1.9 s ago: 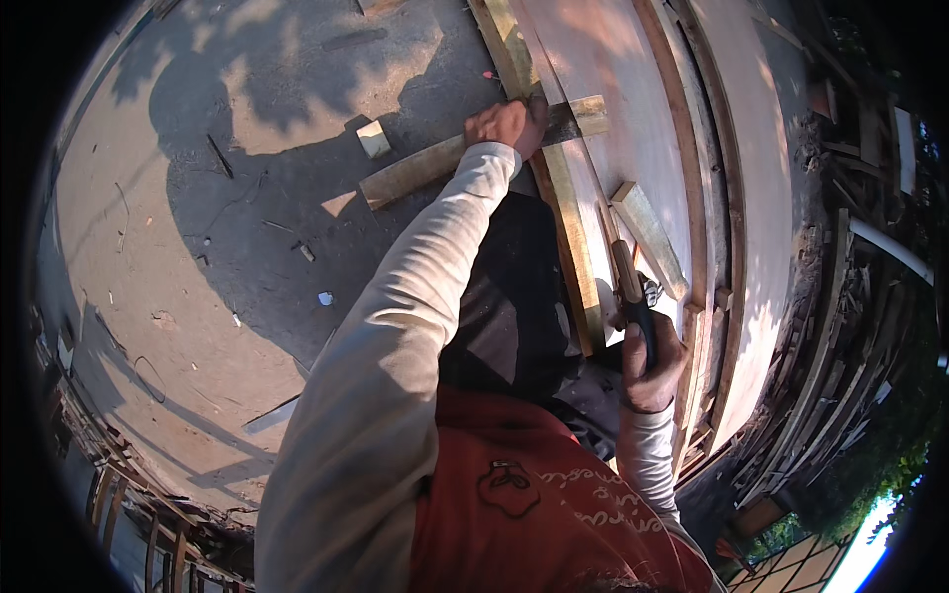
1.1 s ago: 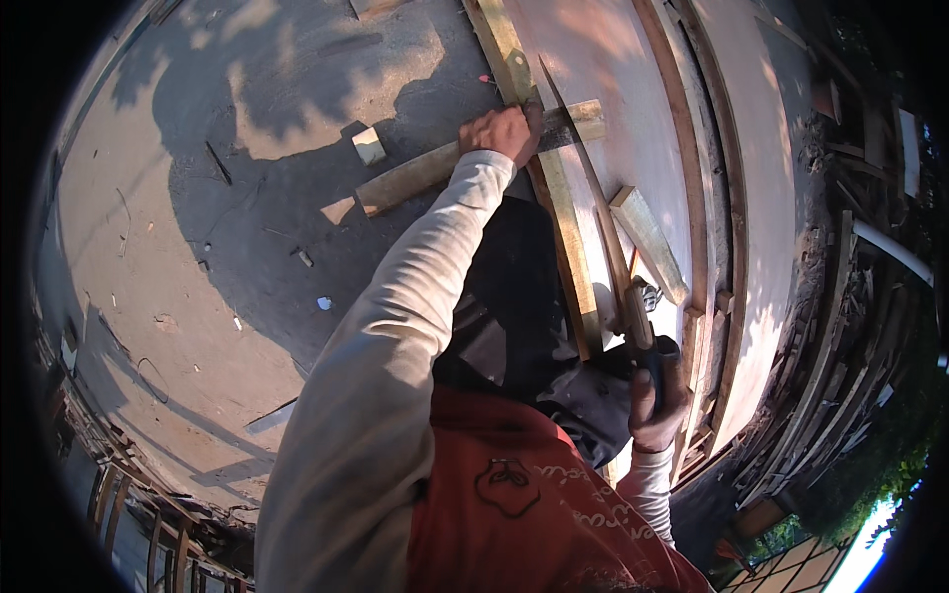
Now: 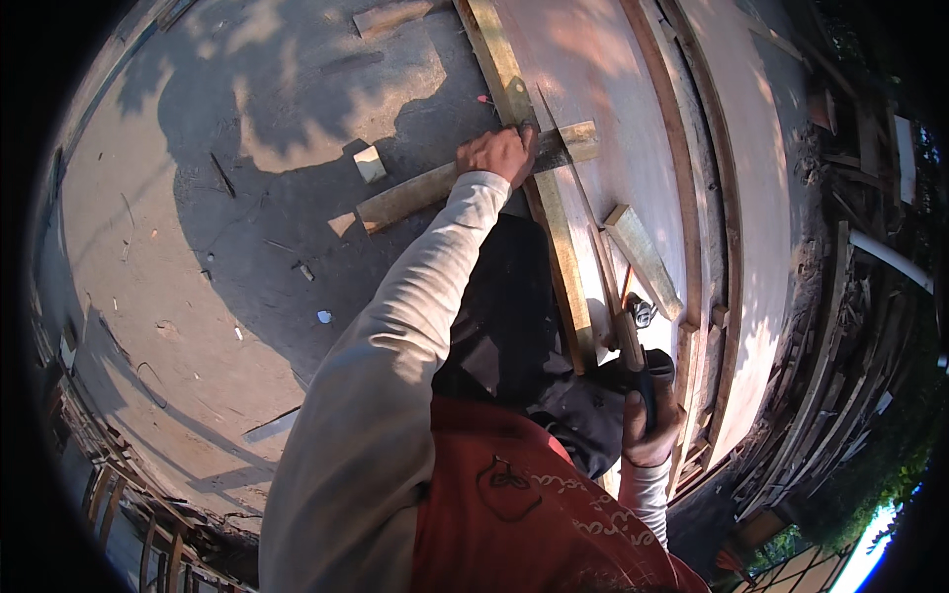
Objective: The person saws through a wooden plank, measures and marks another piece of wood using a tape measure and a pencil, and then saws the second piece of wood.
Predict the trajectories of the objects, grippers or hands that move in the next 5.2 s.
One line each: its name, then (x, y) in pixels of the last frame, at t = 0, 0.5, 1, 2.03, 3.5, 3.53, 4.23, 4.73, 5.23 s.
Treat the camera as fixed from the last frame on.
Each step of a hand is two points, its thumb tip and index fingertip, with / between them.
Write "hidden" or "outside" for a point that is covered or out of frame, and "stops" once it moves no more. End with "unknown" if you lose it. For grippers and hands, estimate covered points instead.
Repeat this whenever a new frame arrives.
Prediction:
hand saw with black handle: (603, 259) (630, 304) (638, 274) (711, 361) (699, 326) (698, 353) (719, 230) (712, 268) (704, 328)
short weathered plank with dark patch: (457, 179) (469, 182) (483, 205) (555, 169) (540, 175) (531, 176) (555, 157) (551, 152) (541, 155)
left hand: (523, 128)/(513, 146) (543, 127)/(522, 152) (541, 217)/(534, 166) (590, 201)/(596, 151) (576, 198)/(579, 154) (574, 199)/(577, 155) (593, 186)/(593, 138) (591, 185)/(591, 134) (579, 181)/(579, 130)
right hand: (634, 389)/(637, 371) (647, 449)/(654, 430) (641, 379)/(645, 367) (708, 449)/(707, 432) (708, 382)/(702, 370) (707, 414)/(704, 397) (717, 327)/(712, 320) (718, 361)/(712, 347) (718, 416)/(709, 399)

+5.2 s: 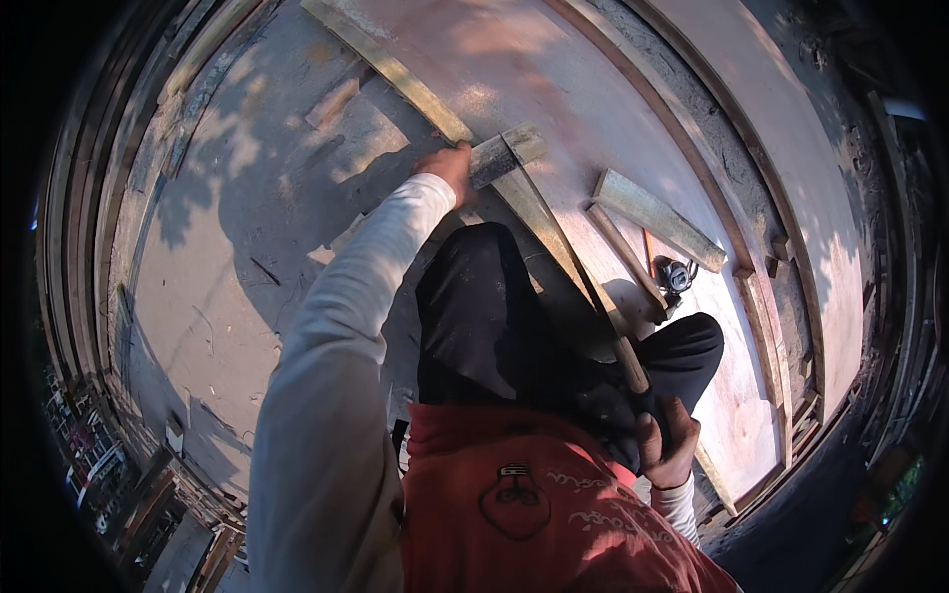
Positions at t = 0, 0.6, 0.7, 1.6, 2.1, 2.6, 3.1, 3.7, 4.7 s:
hand saw with black handle: (586, 282) (539, 158) (536, 169) (574, 246) (586, 267) (584, 279) (576, 268) (553, 200) (544, 180)
short weathered plank with dark patch: (430, 188) (451, 158) (449, 165) (483, 184) (445, 189) (436, 191) (435, 178) (446, 172) (437, 179)
left hand: (470, 192)/(458, 151) (483, 176)/(471, 138) (487, 178)/(474, 141) (518, 200)/(500, 155) (494, 204)/(478, 155) (482, 202)/(468, 152) (482, 196)/(469, 145) (490, 190)/(476, 139) (478, 192)/(465, 144)
right hand: (636, 381)/(633, 362) (595, 264)/(608, 261) (601, 260)/(614, 256) (682, 353)/(686, 339) (659, 407)/(664, 386) (636, 415)/(641, 388) (633, 413)/(641, 391) (634, 321)/(636, 314) (599, 299)/(604, 293)

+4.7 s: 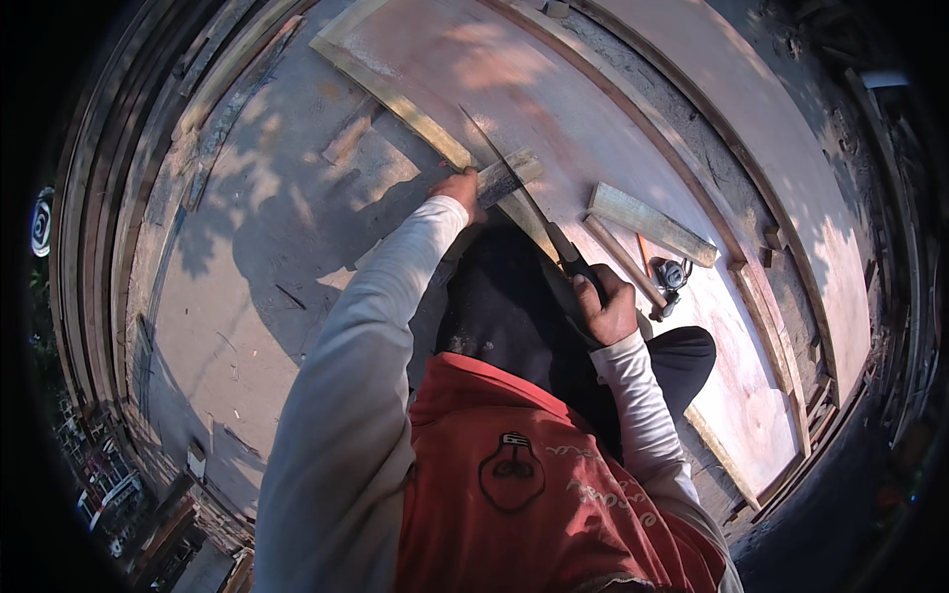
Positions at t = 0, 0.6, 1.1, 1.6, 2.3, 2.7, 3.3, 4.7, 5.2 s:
hand saw with black handle: (534, 203) (569, 269) (581, 209) (557, 155) (600, 158) stops
short weathered plank with dark patch: (445, 211) (443, 216) (438, 208) (425, 208) (460, 177) (467, 168) (431, 211) (584, 89) (584, 89)
small wooden offcut block: hidden hidden (519, 157) (519, 157) (629, 52) (721, 95) stops
short pale wooden plank: (654, 224) (654, 224) (654, 224) (654, 224) (654, 224) (648, 193) (679, 232) (741, 405) (790, 434)
left hand: (480, 219)/(465, 179) (479, 226)/(463, 185) (478, 215)/(459, 172) (467, 204)/(441, 166) (517, 157)/(493, 123) (549, 184)/(524, 138) (481, 255)/(437, 206) (730, 396)/(724, 375) (710, 399)/(708, 375)
right hand: (584, 291)/(589, 287) (622, 353)/(621, 332) (623, 325)/(625, 314) (565, 224)/(578, 205) (654, 73)/(673, 52) (715, 221)/(721, 195) (738, 275)/(751, 253) (757, 487)/(761, 486) (783, 481)/(789, 481)

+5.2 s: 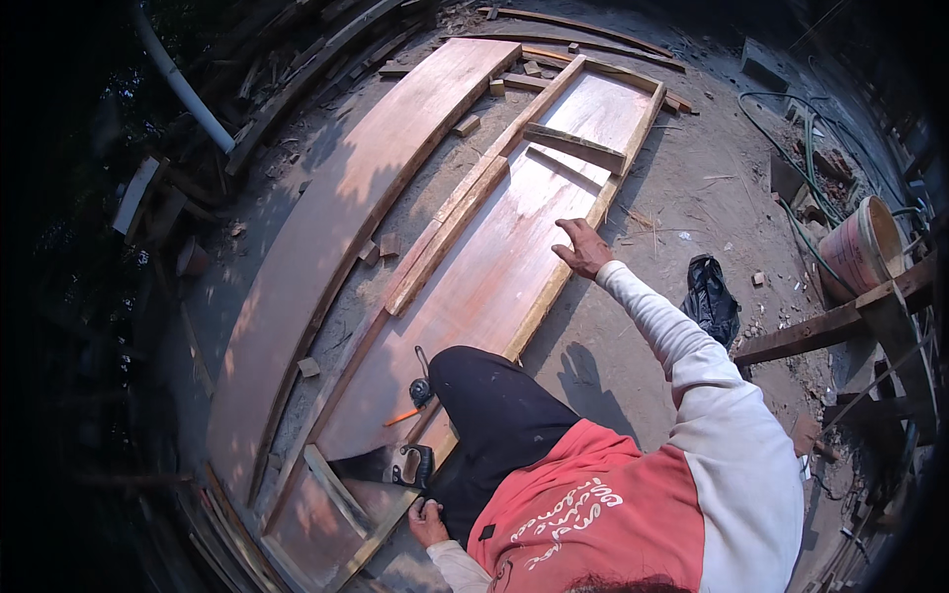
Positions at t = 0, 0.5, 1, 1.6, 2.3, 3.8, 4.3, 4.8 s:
left hand: (428, 501)/(420, 496) (431, 485)/(427, 479) (437, 506)/(430, 502) (452, 504)/(442, 500) (429, 578)/(426, 576) outside outside outside
right hand: (559, 249)/(563, 223) (608, 445)/(606, 437) (566, 409)/(566, 411) (496, 476)/(487, 461) (463, 537)/(453, 523) outside outside outside

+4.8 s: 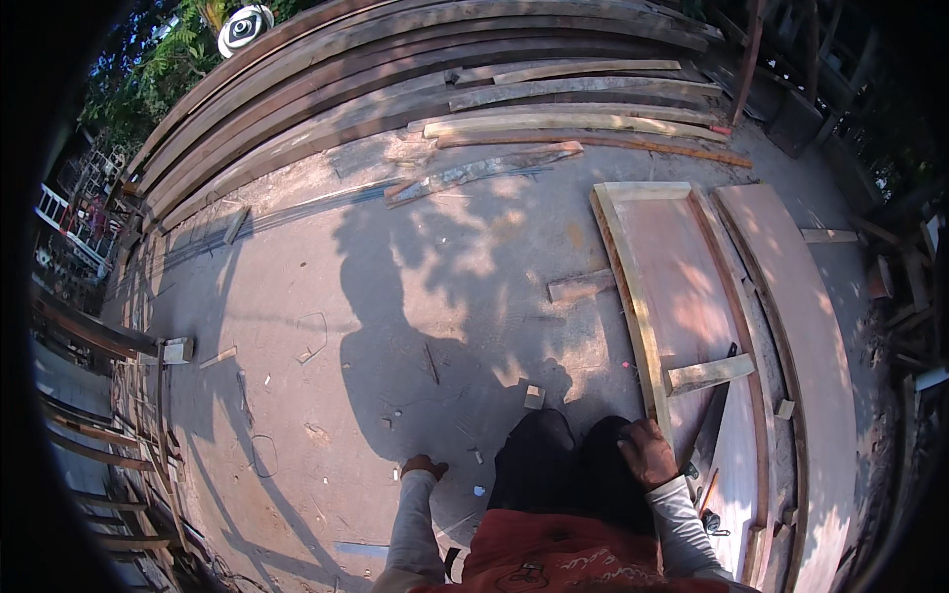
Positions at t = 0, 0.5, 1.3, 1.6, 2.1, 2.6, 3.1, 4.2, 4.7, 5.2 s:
long yellowish timber beam: (571, 123) (571, 123) (571, 123) (571, 123) (576, 115) (578, 114) (581, 110) (569, 95) stops
long grey-stained wooden batten: (586, 89) (586, 89) (586, 89) (586, 89) (586, 89) (586, 89) (586, 89) (562, 57) (569, 68) (608, 89)
left hand: (448, 465)/(424, 451) (563, 209)/(550, 187) (573, 135)/(554, 124) (571, 130)/(552, 118) (569, 132)/(550, 118) (570, 132)/(552, 116) (571, 131)/(553, 115) (566, 130)/(547, 117) (569, 135)/(551, 117) (590, 146)/(572, 132)
right hand: (624, 443)/(627, 427) (634, 237)/(649, 219) (627, 159)/(635, 155) (611, 98)/(614, 93) (586, 86)/(588, 77) (590, 89)/(587, 80) (593, 86)/(588, 81) (560, 63)/(556, 54) (565, 73)/(560, 66) (590, 109)/(592, 105)

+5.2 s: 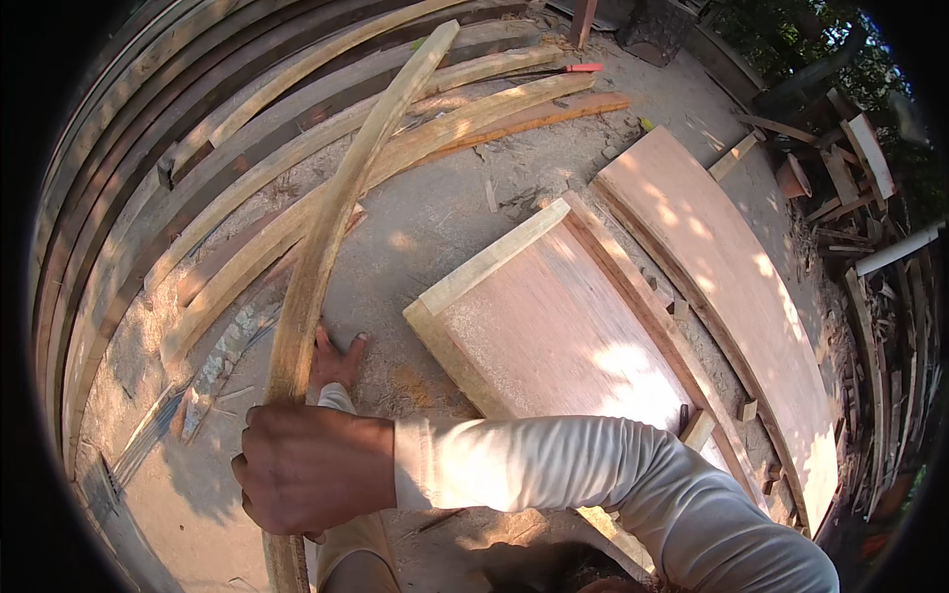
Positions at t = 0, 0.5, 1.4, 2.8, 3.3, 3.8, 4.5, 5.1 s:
long grey-stained wooden batten: (297, 341) outside outside outside stops
black and silver tape measure: hidden (712, 547) (712, 547) outside outside outside outside outside
left hand: (361, 340)/(311, 317) outside unknown

